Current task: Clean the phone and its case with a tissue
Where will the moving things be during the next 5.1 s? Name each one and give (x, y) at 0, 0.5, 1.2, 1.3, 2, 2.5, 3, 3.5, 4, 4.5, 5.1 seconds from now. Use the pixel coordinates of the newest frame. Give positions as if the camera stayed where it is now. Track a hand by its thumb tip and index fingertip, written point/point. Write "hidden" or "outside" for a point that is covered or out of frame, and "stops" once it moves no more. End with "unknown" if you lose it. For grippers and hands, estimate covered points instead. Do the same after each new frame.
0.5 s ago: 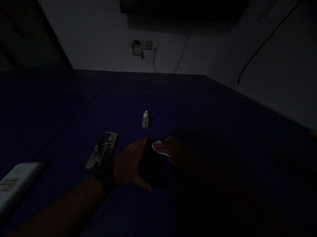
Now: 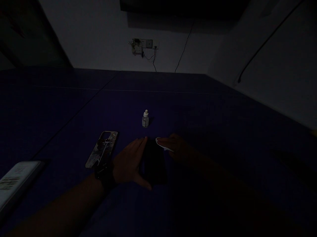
right hand: (169, 151)/(154, 145) (169, 154)/(153, 151) (171, 153)/(156, 147) (170, 155)/(154, 149) (171, 154)/(155, 150) (172, 153)/(155, 145) (172, 153)/(155, 145) (171, 155)/(154, 150) (169, 155)/(153, 151) (169, 154)/(152, 148) (172, 155)/(154, 147)

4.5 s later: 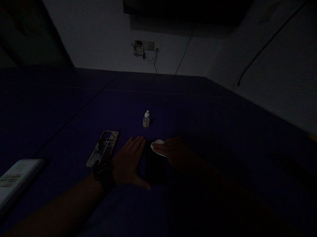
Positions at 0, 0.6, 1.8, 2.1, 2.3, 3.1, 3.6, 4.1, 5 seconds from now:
folded white tissue: (158, 147) (163, 146) (162, 148) (164, 145) (157, 147) (161, 143) (165, 144) (159, 148) (162, 143)

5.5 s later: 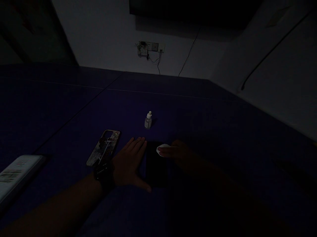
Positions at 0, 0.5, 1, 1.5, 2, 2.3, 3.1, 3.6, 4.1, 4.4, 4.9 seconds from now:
folded white tissue: (163, 150) (163, 143) (162, 149) (164, 143) (161, 151) (160, 149) (161, 150) (165, 145) (161, 143) (162, 144) (159, 151)
right hand: (172, 156)/(156, 152) (172, 153)/(156, 147) (171, 153)/(157, 151) (172, 151)/(157, 144) (171, 155)/(155, 154) (170, 154)/(155, 152) (172, 157)/(155, 151) (173, 155)/(158, 147) (171, 154)/(156, 144) (170, 154)/(157, 146) (170, 159)/(154, 152)

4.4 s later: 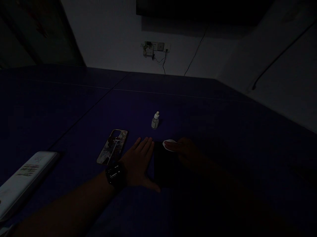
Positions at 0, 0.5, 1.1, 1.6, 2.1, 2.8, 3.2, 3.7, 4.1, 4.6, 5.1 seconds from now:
folded white tissue: (169, 145) (167, 152) (171, 145) (169, 148) (171, 152) (167, 151) (171, 151) (161, 148) (164, 149) (166, 143) (161, 149)
right hand: (178, 155)/(164, 146) (178, 160)/(162, 152) (177, 155)/(165, 147) (178, 156)/(164, 149) (179, 156)/(166, 153) (177, 155)/(164, 152) (178, 154)/(167, 153) (168, 156)/(155, 150) (170, 155)/(157, 150) (173, 152)/(159, 144) (170, 158)/(156, 149)

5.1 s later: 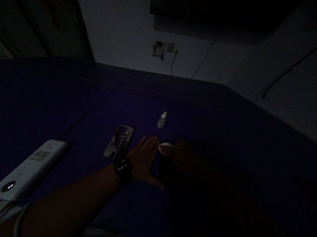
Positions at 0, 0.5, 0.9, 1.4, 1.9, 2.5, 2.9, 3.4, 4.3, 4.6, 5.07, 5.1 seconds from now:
folded white tissue: (166, 149) (168, 147) (166, 149) (167, 146) (166, 150) (171, 148) (172, 146) (168, 146) (165, 148) (167, 145) (164, 149) (165, 150)
right hand: (174, 158)/(161, 148) (172, 157)/(161, 147) (170, 159)/(160, 149) (171, 156)/(162, 146) (170, 160)/(161, 149) (173, 154)/(164, 147) (173, 155)/(165, 145) (170, 158)/(164, 144) (169, 157)/(159, 148) (170, 153)/(160, 144) (169, 159)/(158, 149) (169, 161)/(158, 151)

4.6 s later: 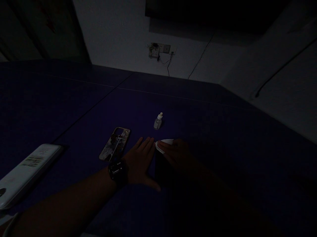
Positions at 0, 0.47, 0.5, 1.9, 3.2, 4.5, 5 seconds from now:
right hand: (167, 154)/(157, 145) (166, 160)/(155, 151) (166, 162)/(154, 153) (169, 153)/(160, 146) (169, 158)/(156, 150) (170, 161)/(159, 151) (172, 154)/(161, 145)

